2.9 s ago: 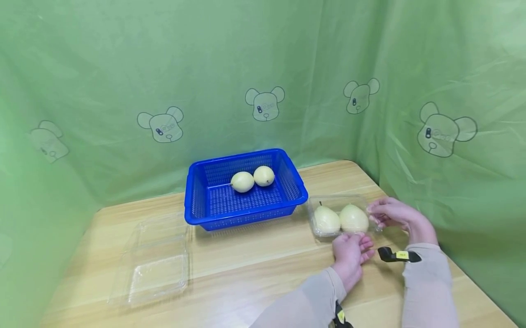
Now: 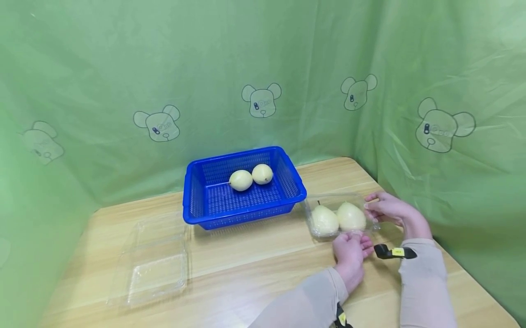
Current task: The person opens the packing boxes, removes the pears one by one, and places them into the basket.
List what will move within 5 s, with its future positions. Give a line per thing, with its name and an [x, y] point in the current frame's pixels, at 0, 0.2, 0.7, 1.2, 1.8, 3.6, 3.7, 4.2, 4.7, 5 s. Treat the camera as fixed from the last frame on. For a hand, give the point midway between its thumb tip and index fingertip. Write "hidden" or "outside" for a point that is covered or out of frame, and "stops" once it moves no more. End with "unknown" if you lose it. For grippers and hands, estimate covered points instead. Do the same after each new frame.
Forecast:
clear plastic clamshell box: [339, 216] [340, 216] [340, 217] [338, 221] [344, 217] [352, 216] [352, 215] [347, 210] stops
pale yellow pear: [325, 221] [325, 221] [325, 221] [325, 227] [332, 223] [339, 223] [339, 223] [338, 216] stops
pale yellow pear: [352, 217] [352, 217] [352, 217] [350, 219] [357, 216] [363, 214] [363, 214] [359, 207] stops
left hand: [372, 231] [373, 232] [376, 229] [385, 236] [376, 239] [332, 215] [332, 214] [330, 211] stops

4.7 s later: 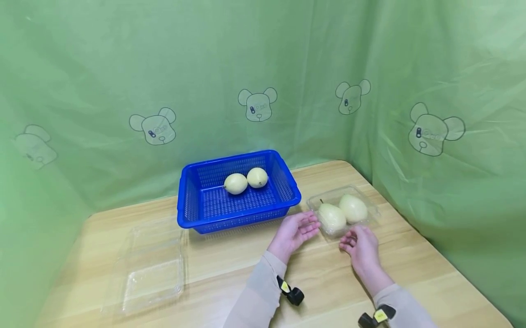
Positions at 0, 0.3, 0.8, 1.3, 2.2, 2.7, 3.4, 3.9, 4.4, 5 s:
left hand: [324, 212] [324, 212] [325, 213] [331, 214] [332, 217] [334, 220] [334, 218] [331, 220] [341, 227] [336, 219]
right hand: [362, 227] [357, 224] [356, 225] [356, 226] [355, 228] [350, 228] [351, 229] [347, 225] [347, 226] [361, 226]

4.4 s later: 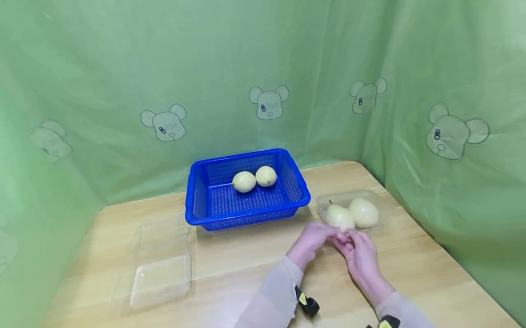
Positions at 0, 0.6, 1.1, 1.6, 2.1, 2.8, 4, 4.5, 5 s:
left hand: [351, 231] [345, 222] [346, 228] [341, 225] [340, 219] [347, 208] [365, 221] stops
right hand: [357, 230] [372, 230] [387, 230] [407, 217] [399, 187] [389, 198] stops

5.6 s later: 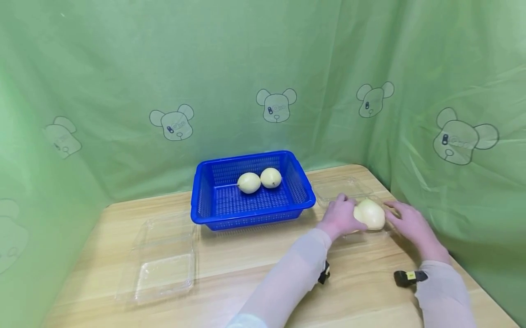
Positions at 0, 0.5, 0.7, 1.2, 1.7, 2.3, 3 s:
pale yellow pear: [352, 213] [357, 209] [353, 204] [336, 189] [311, 171] [284, 153] [255, 147]
left hand: [374, 216] [378, 207] [373, 201] [354, 186] [329, 168] [302, 149] [275, 142]

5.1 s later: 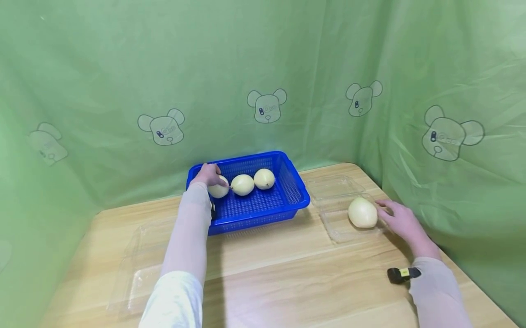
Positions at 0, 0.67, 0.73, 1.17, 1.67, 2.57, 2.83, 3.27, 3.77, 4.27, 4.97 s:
left hand: [237, 178] [233, 173] [233, 172] [235, 161] [247, 151] [293, 171] [321, 180] [355, 193] [371, 198] [374, 202] [381, 213]

